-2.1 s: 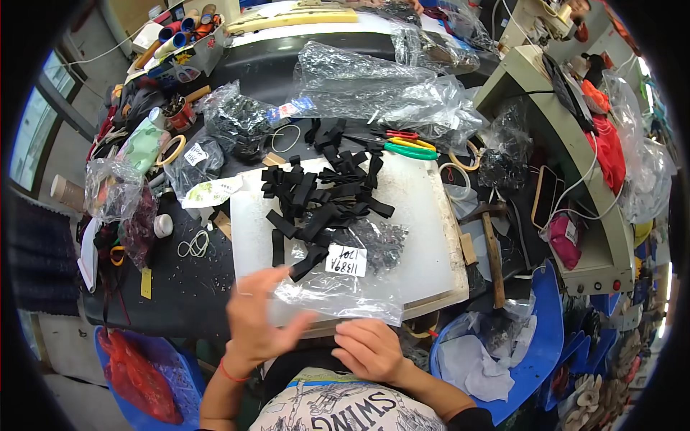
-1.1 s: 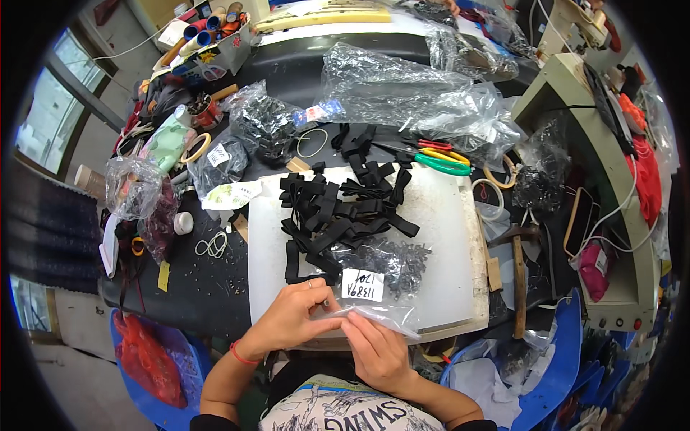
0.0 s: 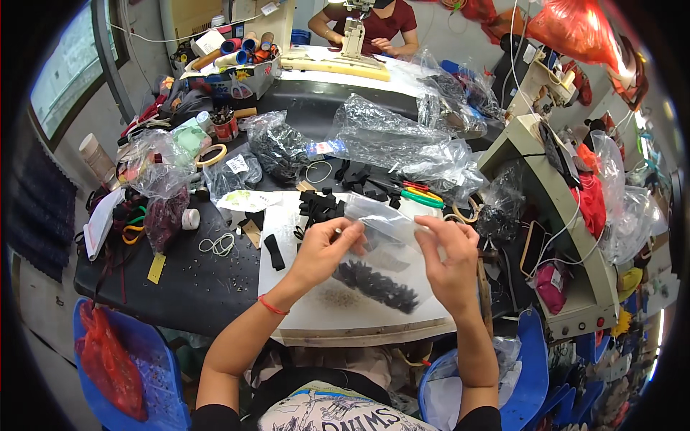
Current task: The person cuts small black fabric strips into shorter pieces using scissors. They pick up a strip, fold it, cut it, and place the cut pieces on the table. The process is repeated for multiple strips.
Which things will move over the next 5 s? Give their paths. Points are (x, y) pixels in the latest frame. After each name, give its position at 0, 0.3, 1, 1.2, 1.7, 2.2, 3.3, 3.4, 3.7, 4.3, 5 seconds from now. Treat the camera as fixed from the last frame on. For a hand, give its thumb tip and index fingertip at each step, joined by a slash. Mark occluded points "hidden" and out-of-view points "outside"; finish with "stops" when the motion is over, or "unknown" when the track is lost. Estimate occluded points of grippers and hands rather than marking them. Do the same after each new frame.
clear plastic bag of small dark buckles: (377, 259) (373, 267) (383, 340) (382, 325) (370, 284) (366, 275) (363, 288) (364, 286) (375, 271) (368, 273) (387, 283)
small gold-handled screwdriver: hidden hidden hidden (332, 318) hidden hidden (277, 285) (276, 281) hidden hidden hidden
left hand: (357, 228)/(364, 239) (364, 241)/(374, 242) (342, 350)/(353, 340) (358, 318)/(360, 315) (350, 263)/(333, 241) (392, 321)/(373, 308) (340, 334)/(320, 326) (338, 330)/(318, 324) (371, 319)/(350, 317) (382, 317)/(362, 312) (374, 306)/(376, 287)
right hand: (414, 241)/(418, 222) (381, 247)/(384, 231) (430, 344)/(437, 335) (417, 309)/(426, 295) (402, 293)/(415, 284) (396, 301)/(402, 299) (423, 333)/(435, 331) (425, 329)/(436, 327) (416, 292)/(426, 266) (406, 302)/(422, 293) (414, 311)/(428, 304)

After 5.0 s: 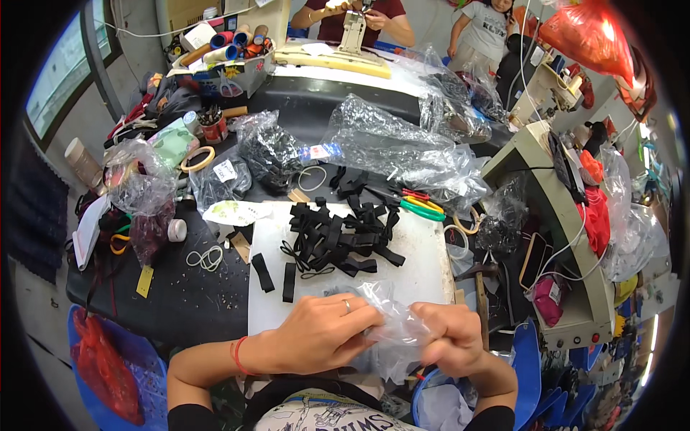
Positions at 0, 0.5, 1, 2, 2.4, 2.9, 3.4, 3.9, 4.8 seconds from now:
clear plastic bag of small dark buckles: (383, 323) (361, 352) (459, 177) (376, 170) (385, 175) (399, 179) (388, 180) stops
small dark metal buckle: hidden hidden hidden hidden hidden hidden (351, 293) (334, 310) (351, 286)
left hand: (368, 339)/(371, 320) (306, 373)/(306, 367) (409, 160)/(390, 170) (353, 156)/(347, 157) (361, 163)/(351, 164) (345, 301)/(345, 294) (345, 301)/(356, 305) (328, 313)/(334, 317) (263, 282)/(250, 270)
right hand: (410, 349)/(425, 341) (414, 370)/(423, 362) (514, 140)/(506, 128) (393, 172)/(396, 173) (405, 178)/(406, 174) (373, 179)/(372, 174) (360, 297)/(360, 285) (340, 317)/(335, 301) (377, 300)/(384, 282)

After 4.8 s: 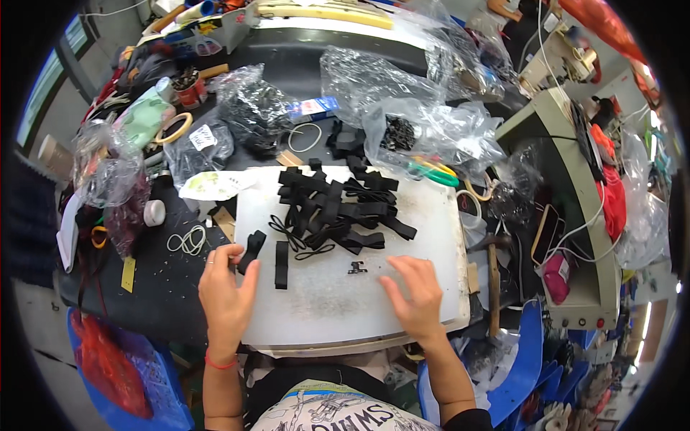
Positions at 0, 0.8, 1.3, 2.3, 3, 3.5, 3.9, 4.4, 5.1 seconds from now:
small dark metal buckle: (357, 268) (357, 268) (365, 268) (358, 290) (353, 294) (350, 295) (344, 297) (351, 307) (339, 310)
folded black ribbon bow: hidden (332, 313) (395, 271) (355, 293) (353, 296) (348, 296) (343, 295) (347, 309) (340, 312)
flat black fabric strip: (251, 251) (278, 246) stops
left hand: (255, 264)/(239, 251) (320, 289)/(327, 265) (355, 283)/(360, 262) (352, 299)/(357, 277) (348, 301)/(354, 282) (343, 301)/(345, 282) (334, 303)/(343, 286) (343, 318)/(345, 298) (335, 314)/(336, 304)
right hand: (387, 280)/(395, 260) (343, 318)/(339, 300) (401, 277)/(403, 262) (370, 305)/(365, 296) (364, 301)/(365, 290) (358, 301)/(358, 288) (365, 307)/(365, 285) (358, 308)/(358, 293) (345, 323)/(347, 300)

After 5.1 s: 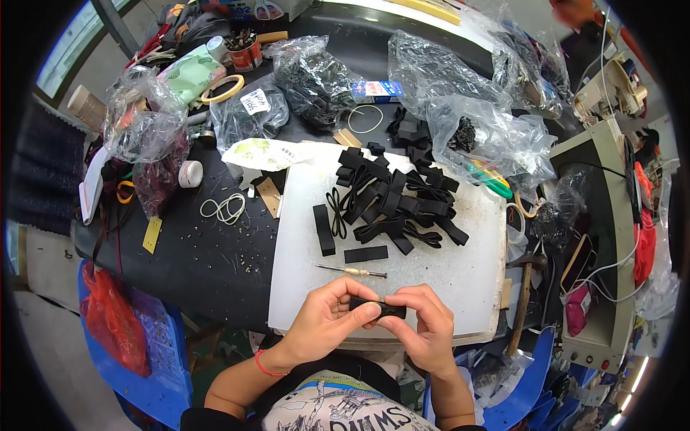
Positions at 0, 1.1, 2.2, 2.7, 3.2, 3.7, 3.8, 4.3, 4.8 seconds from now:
small dark metal buckle: (382, 308) (374, 310) (378, 317) (387, 339) (382, 332) hidden hidden hidden hidden
folded black ribbon bow: (378, 308) (375, 310) (375, 317) (383, 341) (378, 332) (388, 353) (381, 338) (372, 327) (371, 323)
left hand: (374, 310)/(375, 299) (366, 311)/(376, 281) (367, 319)/(371, 295) (366, 332)/(377, 313) (373, 345)/(372, 311) (376, 343)/(385, 342) (373, 338)/(380, 328) (362, 330)/(368, 316) (363, 323)/(370, 312)
right hand: (381, 320)/(388, 297) (378, 321)/(381, 296) (386, 318)/(382, 298) (396, 338)/(394, 314) (400, 331)/(389, 314) (400, 367)/(398, 356) (400, 362)/(400, 345) (381, 332)/(385, 316) (378, 327)/(383, 315)

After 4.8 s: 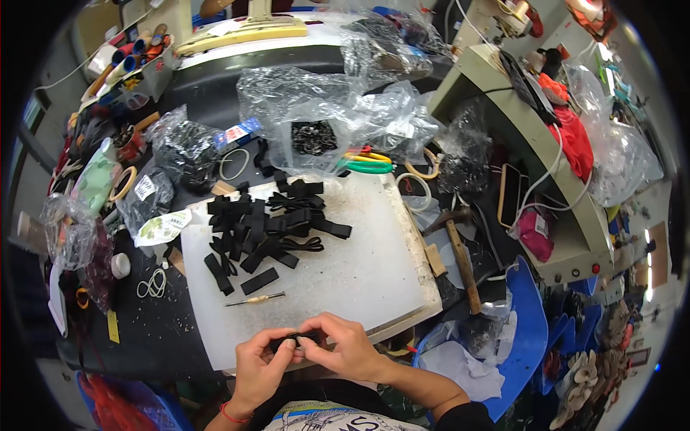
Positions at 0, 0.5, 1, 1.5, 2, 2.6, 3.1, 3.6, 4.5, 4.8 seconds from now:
folded black ribbon bow: (295, 340) (276, 336) (280, 324) (284, 320) (286, 329) (286, 331) (288, 329) (281, 322) (275, 327) (276, 334)
red-handled thread snips: hidden hidden hidden (361, 283) hidden hidden hidden (314, 312) (296, 340) (299, 339)
left hand: (289, 343)/(293, 331) (274, 339)/(274, 329) (274, 325)/(279, 316) (278, 322)/(282, 314) (281, 329)/(285, 322) (281, 331)/(285, 324) (282, 332)/(285, 321) (281, 326)/(282, 310) (267, 338)/(279, 328) (271, 344)/(283, 335)
right hand: (301, 343)/(302, 330) (321, 307)/(321, 294) (356, 152)/(361, 148) (355, 292)/(357, 266) (305, 341)/(306, 325) (307, 340)/(308, 324) (308, 335)/(315, 325) (296, 326)/(305, 316) (301, 344)/(300, 330) (299, 342)/(302, 329)

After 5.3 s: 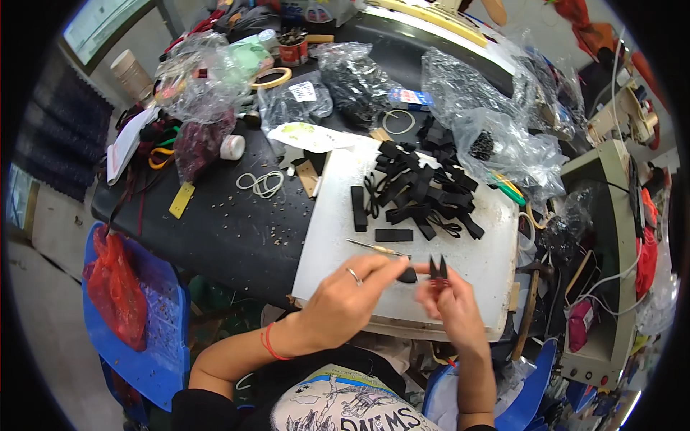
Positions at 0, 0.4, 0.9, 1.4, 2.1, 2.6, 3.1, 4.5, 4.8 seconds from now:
small dark metal buckle: hidden (398, 292) (392, 288) (382, 293) hidden hidden (391, 300) hidden hidden
folded black ribbon bow: (403, 275) (397, 291) (391, 287) (383, 293) (380, 310) (385, 303) (388, 299) (385, 295) (378, 297)
red-handled thread snips: (438, 277) (429, 304) (419, 307) (433, 288) (406, 320) (406, 311) (430, 293) (400, 325) (395, 312)
left hand: (382, 287)/(401, 254) (386, 293)/(397, 275) (378, 285)/(389, 275) (362, 283)/(380, 279) (367, 302)/(376, 301) (368, 298)/(378, 292) (376, 297)/(385, 289) (354, 314)/(366, 296) (350, 316)/(359, 303)
right hand: (418, 286)/(413, 276) (402, 300)/(412, 270) (396, 295)/(408, 270) (411, 293)/(400, 276) (396, 323)/(384, 294) (386, 316)/(389, 289) (402, 304)/(399, 291) (392, 320)/(392, 292) (392, 311)/(386, 282)

